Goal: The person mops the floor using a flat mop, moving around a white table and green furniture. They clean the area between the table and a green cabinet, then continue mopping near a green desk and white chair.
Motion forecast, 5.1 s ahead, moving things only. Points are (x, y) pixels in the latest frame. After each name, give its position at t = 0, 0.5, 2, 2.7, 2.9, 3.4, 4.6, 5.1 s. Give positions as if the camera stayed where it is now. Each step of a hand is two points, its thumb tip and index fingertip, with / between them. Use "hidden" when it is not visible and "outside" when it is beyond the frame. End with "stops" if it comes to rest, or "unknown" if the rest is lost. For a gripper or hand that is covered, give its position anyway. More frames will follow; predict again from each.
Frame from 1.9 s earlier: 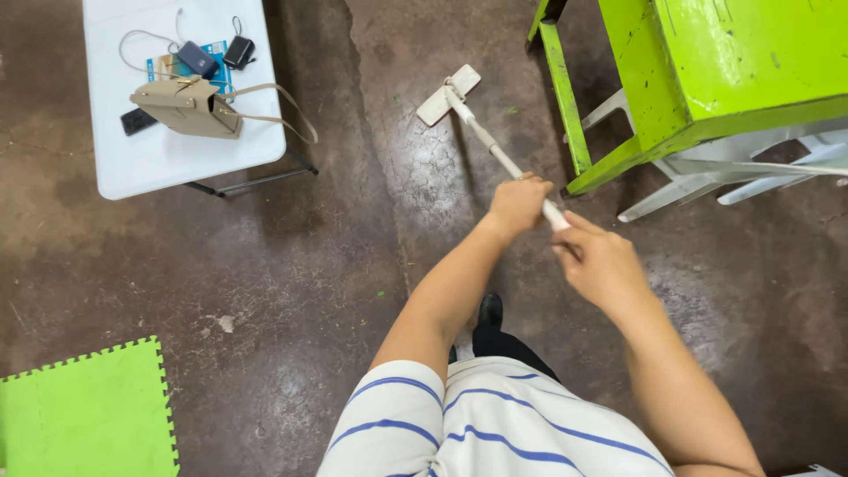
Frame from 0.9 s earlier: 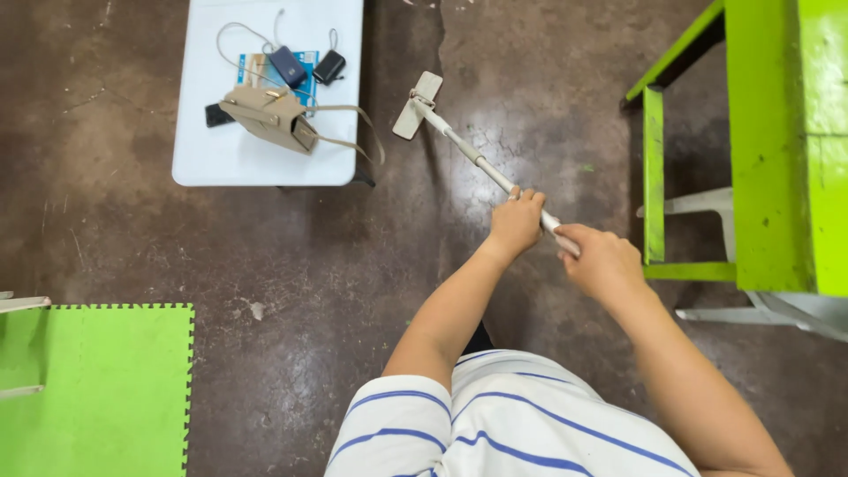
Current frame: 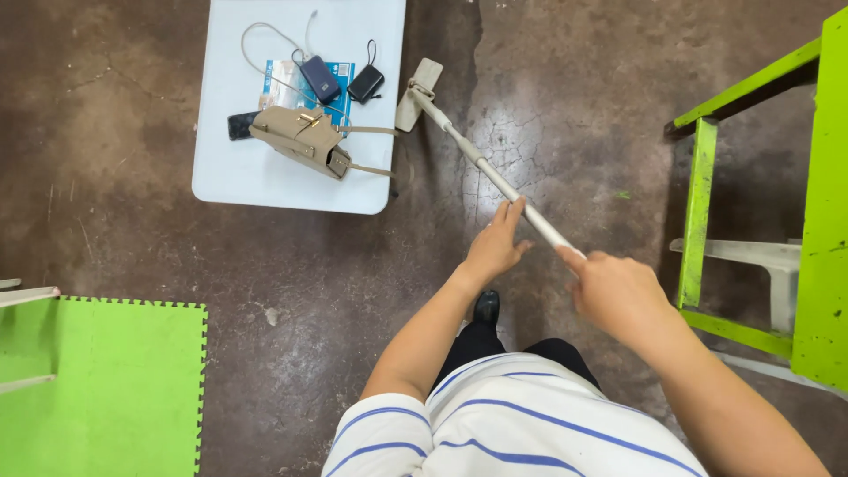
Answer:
white flat mop: (478, 159) (435, 65) (446, 149) (518, 182) (579, 244) (544, 206) (541, 118) (608, 190)
left hand: (528, 247)/(521, 202) (483, 238)/(457, 199) (516, 275)/(497, 239) (566, 274)/(547, 234) (621, 294)/(611, 245) (578, 254)/(589, 232) (589, 193)/(592, 150) (657, 249)/(631, 238)
right hand: (581, 288)/(569, 258) (498, 144)/(495, 125) (522, 228)/(506, 214) (640, 270)/(622, 252) (733, 356)/(719, 337) (628, 341)/(647, 330) (646, 237)/(629, 219) (719, 323)/(723, 307)

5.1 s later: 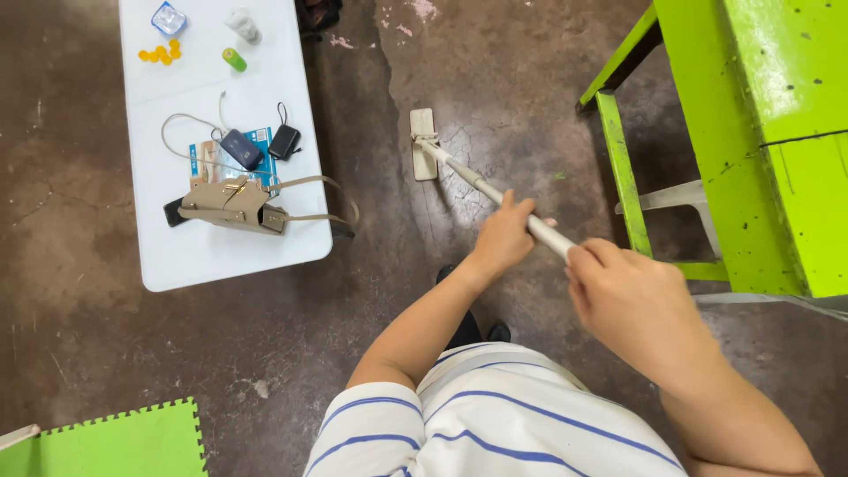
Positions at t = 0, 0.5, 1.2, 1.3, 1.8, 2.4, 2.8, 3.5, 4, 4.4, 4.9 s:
white flat mop: (480, 184) (381, 47) (412, 39) (424, 52) (546, 170) (509, 93) (579, 164) (526, 91) (544, 184) (511, 230) (466, 380)
left hand: (551, 222)/(530, 219) (422, 156)/(400, 128) (438, 144)/(420, 115) (463, 141)/(442, 107) (595, 220)/(574, 205) (542, 208)/(530, 165) (595, 226)/(596, 167) (516, 225)/(499, 194) (575, 256)/(550, 204) (551, 258)/(563, 241) (530, 411)/(510, 396)
right hand: (584, 273)/(580, 258) (434, 119)/(437, 110) (488, 130)/(485, 99) (508, 145)/(502, 118) (656, 238)/(656, 217) (571, 189)/(568, 173) (652, 262)/(651, 243) (566, 193)/(564, 181) (605, 279)/(606, 260) (591, 321)/(600, 313) outside

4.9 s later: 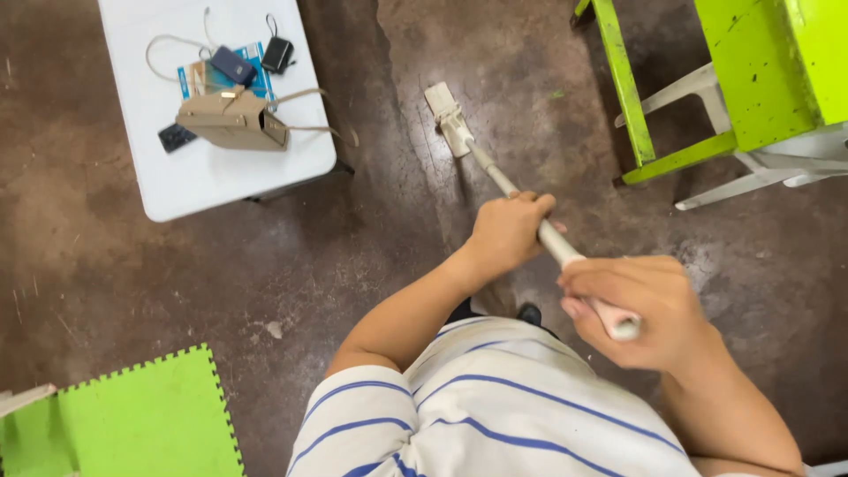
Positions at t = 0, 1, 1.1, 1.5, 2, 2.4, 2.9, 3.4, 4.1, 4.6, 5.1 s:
white flat mop: (498, 178) (557, 206) (581, 221) (590, 182) (529, 172) (527, 227) (631, 219) (682, 197) (473, 207) (511, 152) (622, 79)
left hand: (558, 228)/(539, 216) (623, 258)/(596, 247) (641, 281)/(616, 266) (642, 214)/(620, 209) (563, 203)/(547, 200) (577, 248)/(559, 223) (662, 251)/(647, 241) (692, 248)/(669, 239) (499, 233)/(484, 235) (545, 175)/(532, 182) (632, 152)/(618, 144)
right hand: (571, 304)/(574, 296) (651, 350)/(648, 341) (687, 383)/(679, 378) (690, 286)/(711, 273) (602, 283)/(601, 271) (622, 329)/(627, 318) (706, 360)/(704, 365) (699, 337)/(711, 354) (542, 330)/(545, 338) (593, 254)/(597, 256) (607, 185)/(609, 193)

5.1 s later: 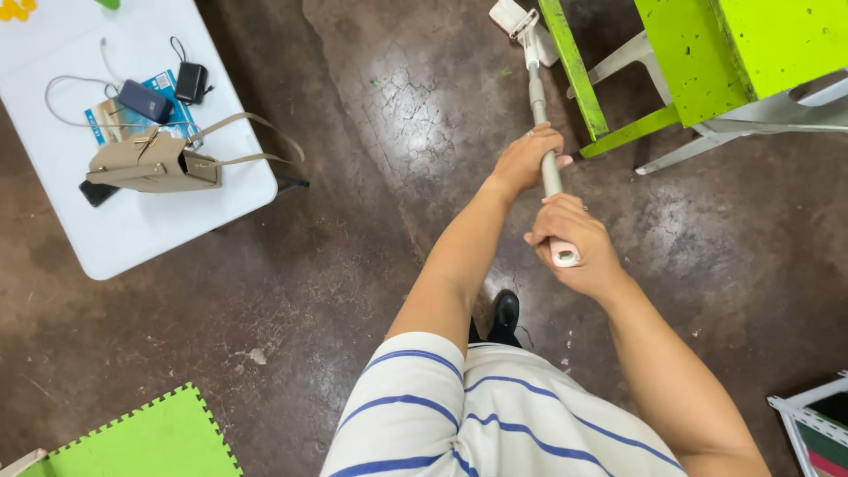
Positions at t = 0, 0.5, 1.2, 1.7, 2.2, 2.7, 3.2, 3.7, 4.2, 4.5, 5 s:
white flat mop: (538, 103) (434, 122) (332, 246) (546, 264) (623, 324) (468, 440) outside outside (729, 454) (699, 474) outside
left hand: (567, 165)/(553, 158) (478, 171)/(465, 169) (395, 250)/(386, 258) (574, 281)/(559, 280) (618, 321)/(606, 319) (490, 410)/(478, 411) (444, 474)/outside (568, 446)/(561, 453) (718, 419)/(699, 418) (688, 432)/(670, 430) outside
right hand: (529, 233)/(532, 243) (432, 267)/(440, 275) (407, 383)/(397, 402) (597, 437)/(588, 442) outside outside outside outside outside outside outside

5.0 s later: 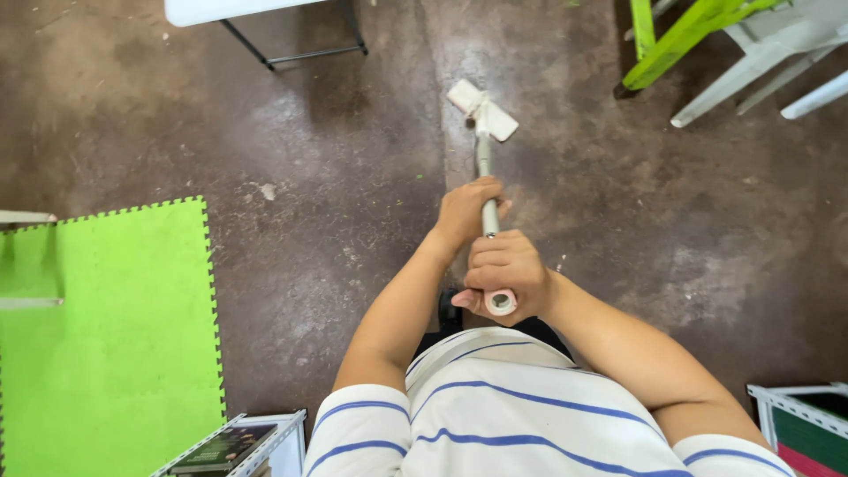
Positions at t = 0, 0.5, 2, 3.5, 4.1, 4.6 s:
white flat mop: (484, 164) (348, 203) (668, 161) outside outside (677, 59)
left hand: (506, 205)/(494, 208) (400, 229)/(388, 230) (665, 193)/(641, 199) (614, 36)/(607, 5) (637, 46)/outside (697, 103)/(674, 118)
right hand: (453, 293)/(472, 291) (373, 320)/(382, 320) (735, 278)/(736, 284) outside (670, 9)/outside (760, 148)/(773, 114)

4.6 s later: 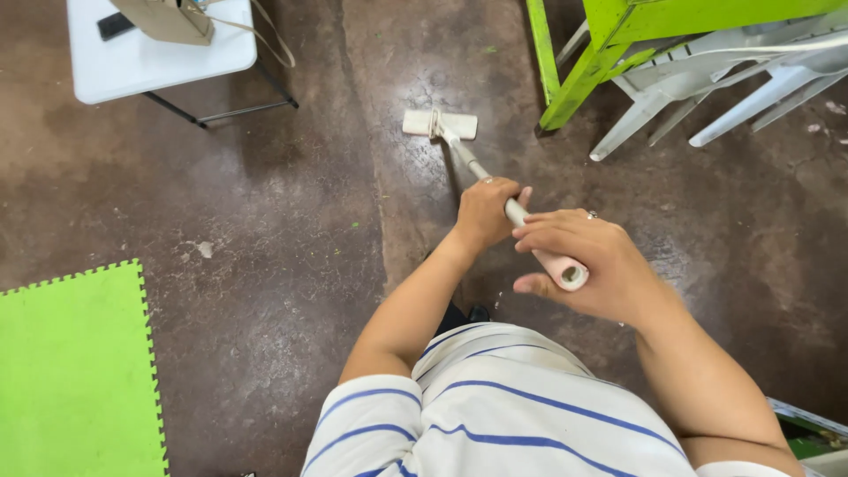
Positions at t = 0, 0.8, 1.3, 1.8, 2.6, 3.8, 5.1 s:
white flat mop: (478, 171) (420, 126) outside outside (319, 137) outside (302, 102)
left hand: (528, 192)/(514, 204) (484, 158)/(470, 171) (389, 144)/(377, 119) (360, 132)/(348, 107) (417, 178)/(396, 182) (351, 107)/(333, 81) (380, 135)/(368, 150)
right hand: (513, 282)/(522, 249) (466, 207)/(480, 216) (372, 65)/(371, 55) (356, 85)/(347, 75) (333, 237)/(327, 244) (388, 72)/(371, 51) (360, 195)/(335, 194)

